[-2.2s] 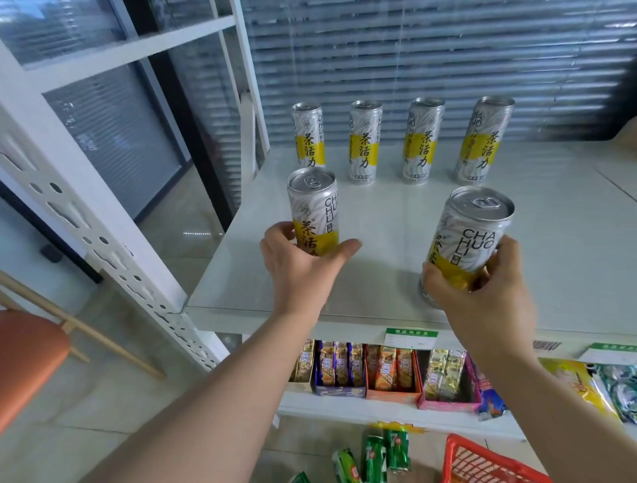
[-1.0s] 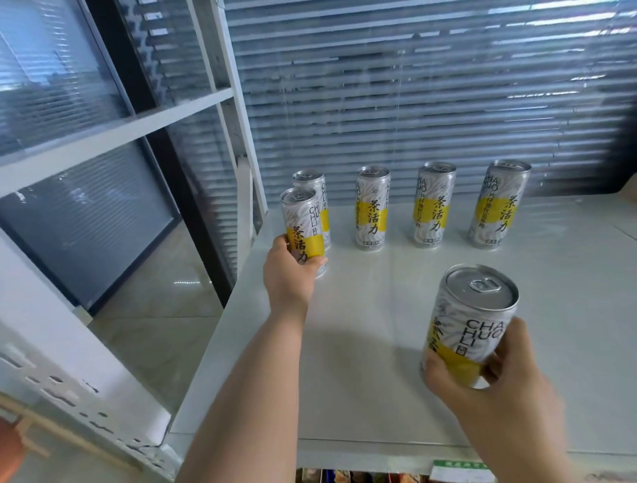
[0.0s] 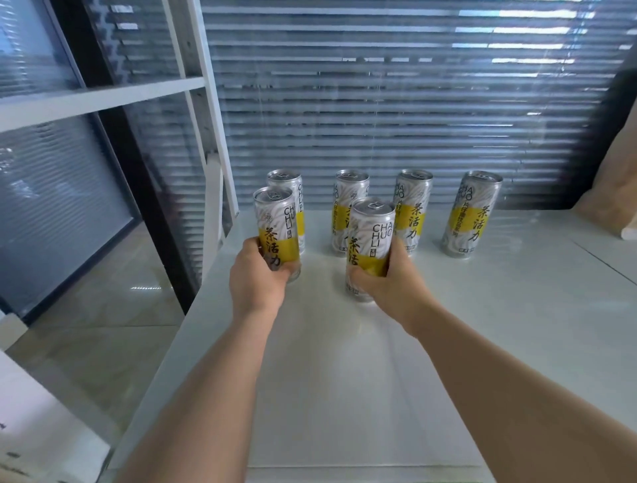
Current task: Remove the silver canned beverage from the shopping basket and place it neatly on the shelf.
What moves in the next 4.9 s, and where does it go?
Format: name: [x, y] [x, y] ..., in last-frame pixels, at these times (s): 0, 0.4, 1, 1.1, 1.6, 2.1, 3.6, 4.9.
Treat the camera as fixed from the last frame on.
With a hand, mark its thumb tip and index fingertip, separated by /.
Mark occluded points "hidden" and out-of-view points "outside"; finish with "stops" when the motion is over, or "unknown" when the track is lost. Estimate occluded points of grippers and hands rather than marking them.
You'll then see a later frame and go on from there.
silver and yellow tea can: [369, 249] [366, 240] [358, 236] [359, 237] [358, 235] [356, 234] [347, 234] [347, 234]
left hand: [299, 262]/[271, 244] [298, 261]/[270, 246] [298, 261]/[272, 244] [298, 263]/[272, 246] [299, 260]/[274, 241] [301, 261]/[276, 243] outside outside
right hand: [350, 269]/[365, 241] [338, 277]/[372, 255] [334, 267]/[369, 249] [334, 268]/[366, 252] [338, 262]/[361, 252] [339, 263]/[360, 250] outside outside

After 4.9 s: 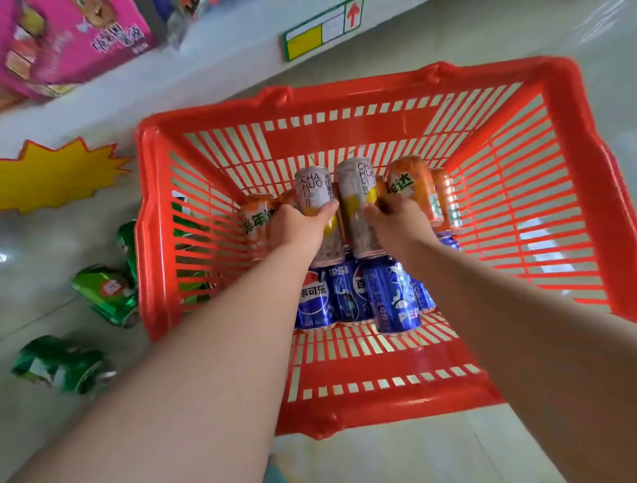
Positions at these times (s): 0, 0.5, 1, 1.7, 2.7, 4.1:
silver and yellow tea can: [320, 215] [297, 216] hidden hidden hidden hidden
silver and yellow tea can: [361, 207] [347, 193] hidden hidden hidden hidden
left hand: [336, 197]/[301, 210] [306, 199]/[285, 204] unknown
right hand: [361, 200]/[367, 215] [326, 201]/[342, 208] unknown

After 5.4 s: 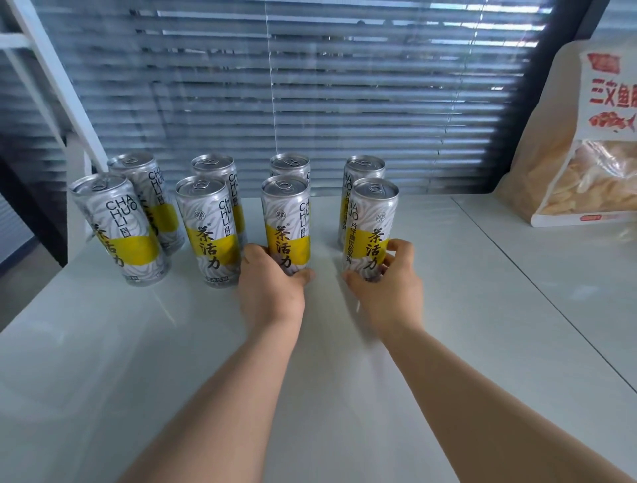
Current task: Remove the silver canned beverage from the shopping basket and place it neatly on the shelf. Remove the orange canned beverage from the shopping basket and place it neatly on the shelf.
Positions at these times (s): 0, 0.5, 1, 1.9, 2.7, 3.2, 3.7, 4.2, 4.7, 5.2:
left hand: [313, 267]/[274, 258] [314, 267]/[275, 258] [312, 265]/[274, 256] [330, 314]/[299, 301] outside outside outside outside outside outside
right hand: [347, 270]/[379, 245] [348, 270]/[378, 248] [346, 268]/[377, 246] [431, 334]/[420, 333] outside outside outside outside outside outside

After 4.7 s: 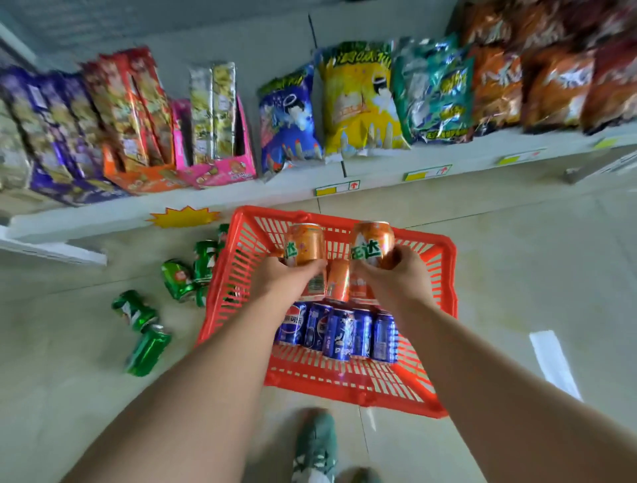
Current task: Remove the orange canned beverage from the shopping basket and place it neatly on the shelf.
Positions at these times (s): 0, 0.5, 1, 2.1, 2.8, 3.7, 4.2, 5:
orange Mirinda can: [305, 260] [147, 186] hidden hidden hidden hidden hidden hidden
orange Mirinda can: [371, 261] [401, 210] hidden hidden hidden hidden hidden hidden
left hand: [327, 255]/[302, 266] [195, 141]/[192, 220] unknown
right hand: [352, 260]/[372, 255] [356, 216]/[401, 199] unknown

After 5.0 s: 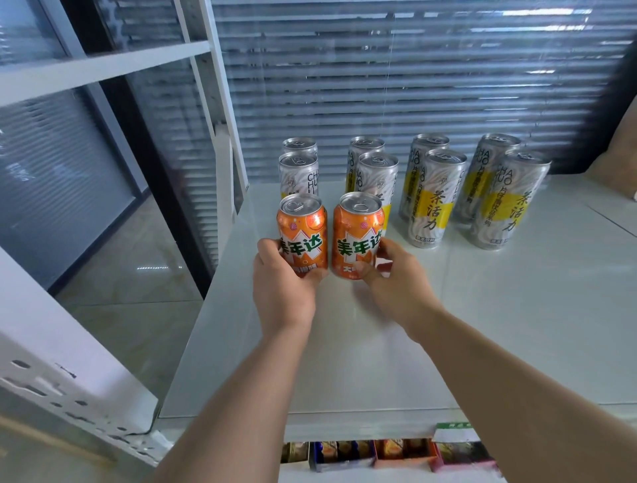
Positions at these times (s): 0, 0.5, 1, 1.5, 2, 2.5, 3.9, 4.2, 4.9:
left hand: [327, 267]/[286, 250] [326, 267]/[286, 248] [313, 264]/[268, 241] [346, 297]/[325, 295] outside outside outside outside outside
right hand: [356, 261]/[361, 244] [351, 261]/[360, 241] [392, 252]/[396, 246] [497, 304]/[474, 307] unknown

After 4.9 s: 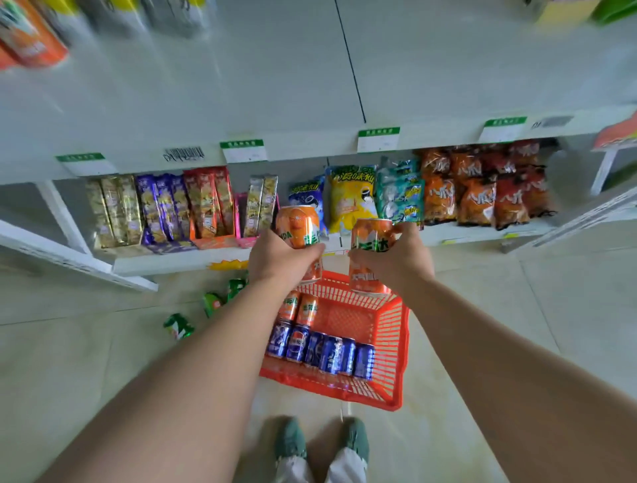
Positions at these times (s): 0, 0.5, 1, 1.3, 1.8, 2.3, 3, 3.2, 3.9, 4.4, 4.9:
orange Mirinda can: [300, 242] [203, 200] outside outside outside outside outside stops
orange Mirinda can: [371, 256] [326, 199] [93, 130] outside outside outside outside outside outside outside outside
left hand: [323, 241]/[296, 245] [232, 198]/[182, 188] outside outside outside outside outside outside outside outside outside
right hand: [352, 250]/[387, 231] [294, 196]/[344, 163] [49, 120]/[123, 69] outside/[27, 28] outside/[4, 6] outside/[4, 38] outside outside outside/[19, 40] [21, 90]/[25, 35] [2, 85]/[8, 45]

